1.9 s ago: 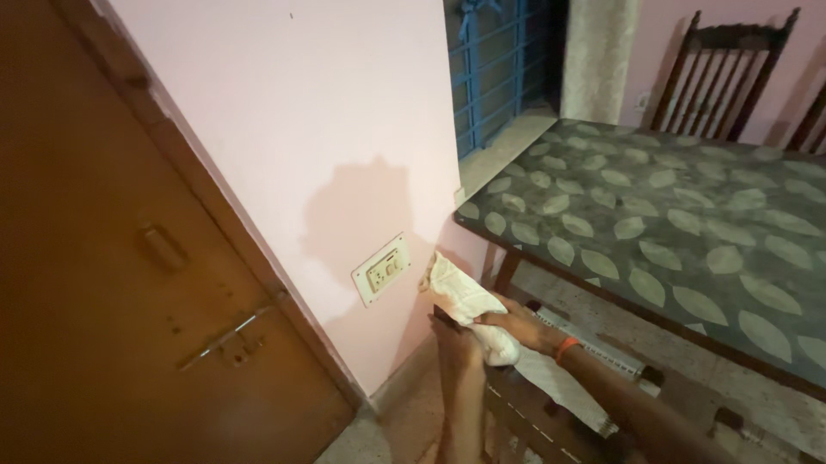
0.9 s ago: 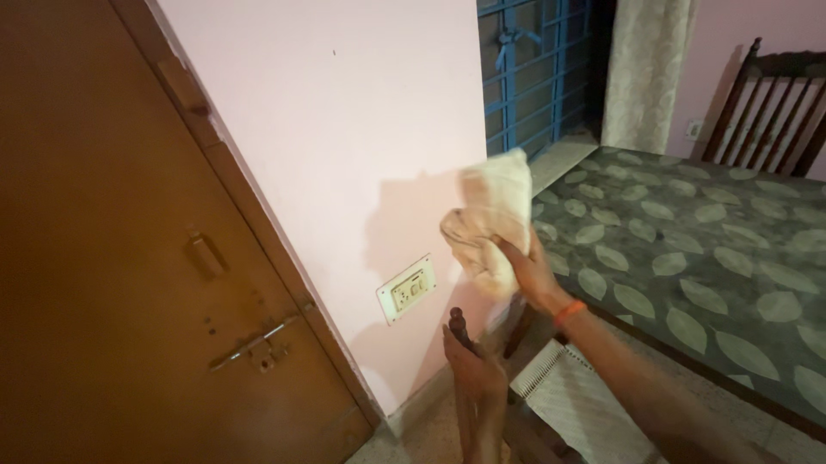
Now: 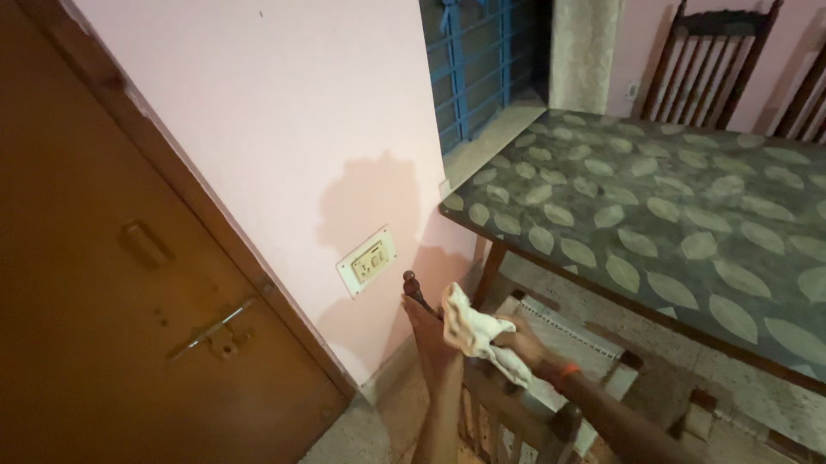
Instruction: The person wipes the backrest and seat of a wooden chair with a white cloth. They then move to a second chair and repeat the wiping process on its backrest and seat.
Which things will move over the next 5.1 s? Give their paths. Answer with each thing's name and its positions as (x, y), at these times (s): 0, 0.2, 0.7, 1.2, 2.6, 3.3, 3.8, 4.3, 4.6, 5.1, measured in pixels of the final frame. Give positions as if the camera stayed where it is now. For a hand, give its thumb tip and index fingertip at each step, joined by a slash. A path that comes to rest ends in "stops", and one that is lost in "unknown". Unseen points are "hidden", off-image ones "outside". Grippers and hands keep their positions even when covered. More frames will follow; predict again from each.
white cloth: (478, 333) (488, 342) (489, 341) (510, 352) (535, 399) (601, 418) (556, 400) (536, 428) (530, 410) (512, 427)
left hand: (442, 306)/(411, 283) (446, 313)/(414, 294) (457, 327)/(431, 301) (460, 323)/(436, 306) (469, 338)/(453, 323) (569, 416)/(563, 389) (545, 393)/(532, 361) (565, 414)/(549, 376) (565, 434)/(555, 397) (562, 446)/(563, 417)
right hand: (496, 343)/(485, 338) (500, 364)/(493, 356) (488, 362)/(478, 347) (512, 370)/(503, 362) (531, 413)/(532, 395) (600, 450)/(599, 405) (614, 462)/(650, 389) outside/(565, 404) (524, 421)/(556, 409) outside/(521, 409)

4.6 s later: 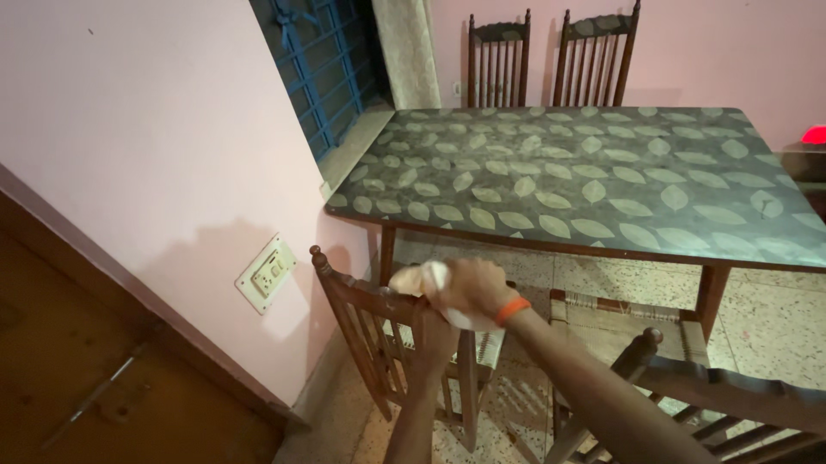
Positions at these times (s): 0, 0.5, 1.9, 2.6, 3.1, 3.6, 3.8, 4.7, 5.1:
white cloth: (431, 286) (422, 298) (414, 292) (412, 295) (457, 285) (507, 179) (534, 204) (696, 251) (656, 306)
left hand: (461, 305)/(449, 287) (461, 312)/(457, 297) (457, 333)/(456, 315) (421, 316)/(414, 290) (427, 318)/(413, 292) (429, 311)/(414, 285) (503, 262)/(463, 220) (646, 231)/(626, 247) (565, 302)/(587, 296)
right hand: (428, 290)/(448, 282) (436, 323)/(424, 284) (426, 313)/(439, 278) (442, 313)/(445, 296) (449, 267)/(455, 276) (525, 184)/(511, 184) (528, 209)/(542, 190) (734, 266)/(687, 219) (681, 364)/(658, 303)

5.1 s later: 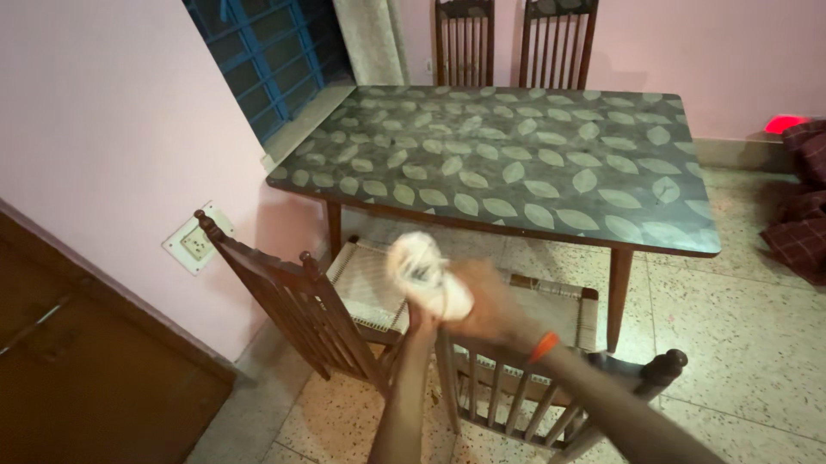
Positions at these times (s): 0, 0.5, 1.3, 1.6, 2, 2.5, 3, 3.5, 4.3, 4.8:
white cloth: (429, 277) (417, 306) (405, 300) (410, 296) (401, 274) (412, 286) (423, 274) (419, 316) (456, 281) (417, 303)
left hand: (413, 276)/(439, 272) (436, 301)/(430, 293) (455, 309)/(447, 288) (456, 309)/(451, 291) (451, 307)/(449, 294) (452, 309)/(456, 301) (453, 310)/(445, 297) (453, 311)/(447, 297) (454, 317)/(451, 302) (450, 316)/(444, 300)
right hand: (432, 324)/(438, 275) (411, 326)/(405, 287) (416, 339)/(421, 261) (417, 337)/(444, 270) (418, 313)/(428, 259) (410, 294)/(420, 269) (437, 302)/(434, 249) (416, 347)/(402, 297) (466, 266)/(462, 250) (414, 292)/(428, 266)

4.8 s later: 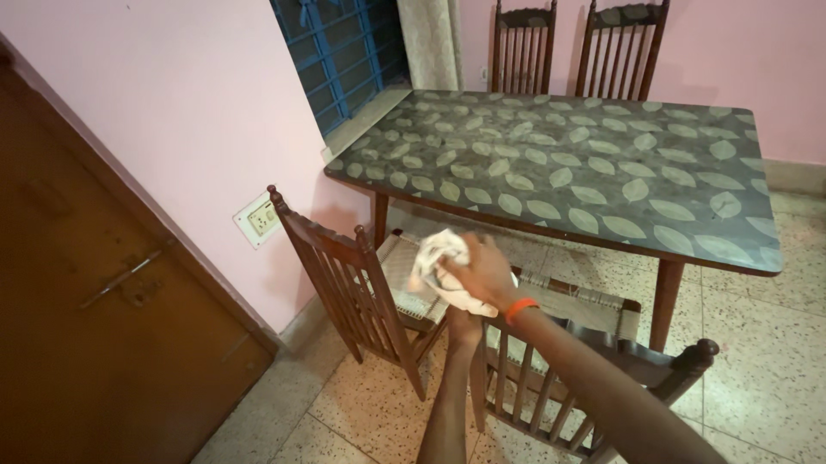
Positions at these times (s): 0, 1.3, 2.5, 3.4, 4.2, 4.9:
white cloth: (447, 271) (479, 239) (454, 251) (464, 274) (645, 354) (658, 373)
left hand: (478, 293)/(473, 279) (476, 258)/(472, 242) (425, 263)/(449, 248) (449, 284)/(458, 278) (565, 328)/(555, 300) (614, 355)/(590, 327)
right hand: (445, 258)/(461, 238) (501, 288)/(495, 268) (472, 287)/(465, 250) (457, 266)/(474, 269) (680, 369)/(640, 318) (638, 360)/(647, 331)

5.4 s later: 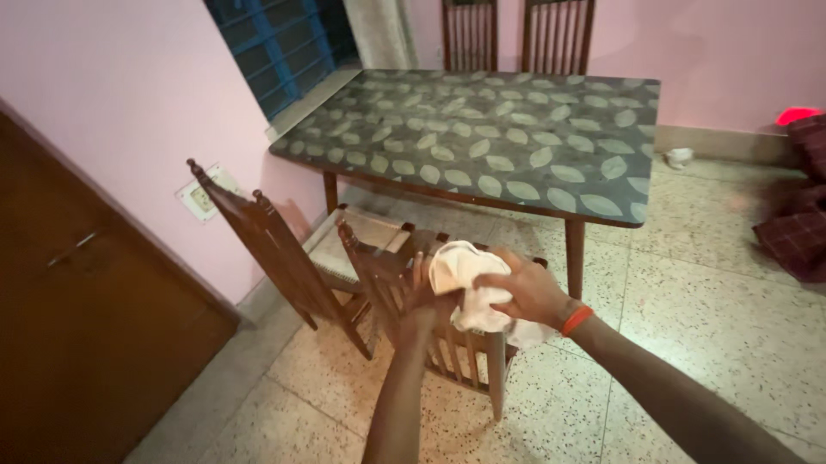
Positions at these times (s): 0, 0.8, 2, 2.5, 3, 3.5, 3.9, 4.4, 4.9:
white cloth: (475, 286) (513, 300) (481, 201) (429, 222) (445, 240) (459, 255) (385, 232) (382, 225) (422, 238)
left hand: (465, 296)/(451, 266) (466, 299)/(457, 271) (495, 284)/(441, 274) (460, 241)/(420, 226) (452, 256)/(429, 230) (469, 273)/(448, 245) (390, 240)/(369, 223) (401, 233)/(365, 221) (435, 256)/(406, 232)
right hand: (491, 303)/(477, 284) (499, 297)/(491, 266) (487, 187)/(513, 159) (463, 235)/(447, 201) (477, 254)/(470, 252) (483, 258)/(479, 256) (478, 280)/(480, 283) (461, 286)/(478, 283) (450, 269)/(466, 270)

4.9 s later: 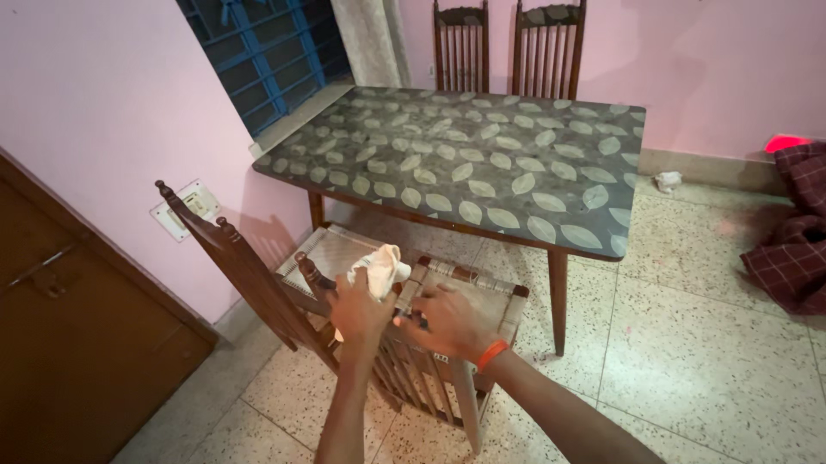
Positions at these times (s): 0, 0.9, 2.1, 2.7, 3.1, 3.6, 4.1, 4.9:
white cloth: (378, 276) (399, 283) (355, 269) (411, 284) (346, 268) (433, 293) (376, 310) (392, 332)
left hand: (392, 296)/(361, 269) (415, 299)/(386, 275) (373, 280)/(345, 259) (416, 305)/(389, 276) (357, 282)/(320, 264) (442, 326)/(409, 295) (403, 328)/(357, 340) (339, 305)/(322, 308)
right hand: (394, 321)/(416, 318) (416, 300)/(429, 330) (413, 298)/(430, 321) (417, 298)/(429, 319) (414, 300)/(430, 325) (411, 305)/(421, 264) (410, 323)/(422, 321) (418, 297)/(423, 316)

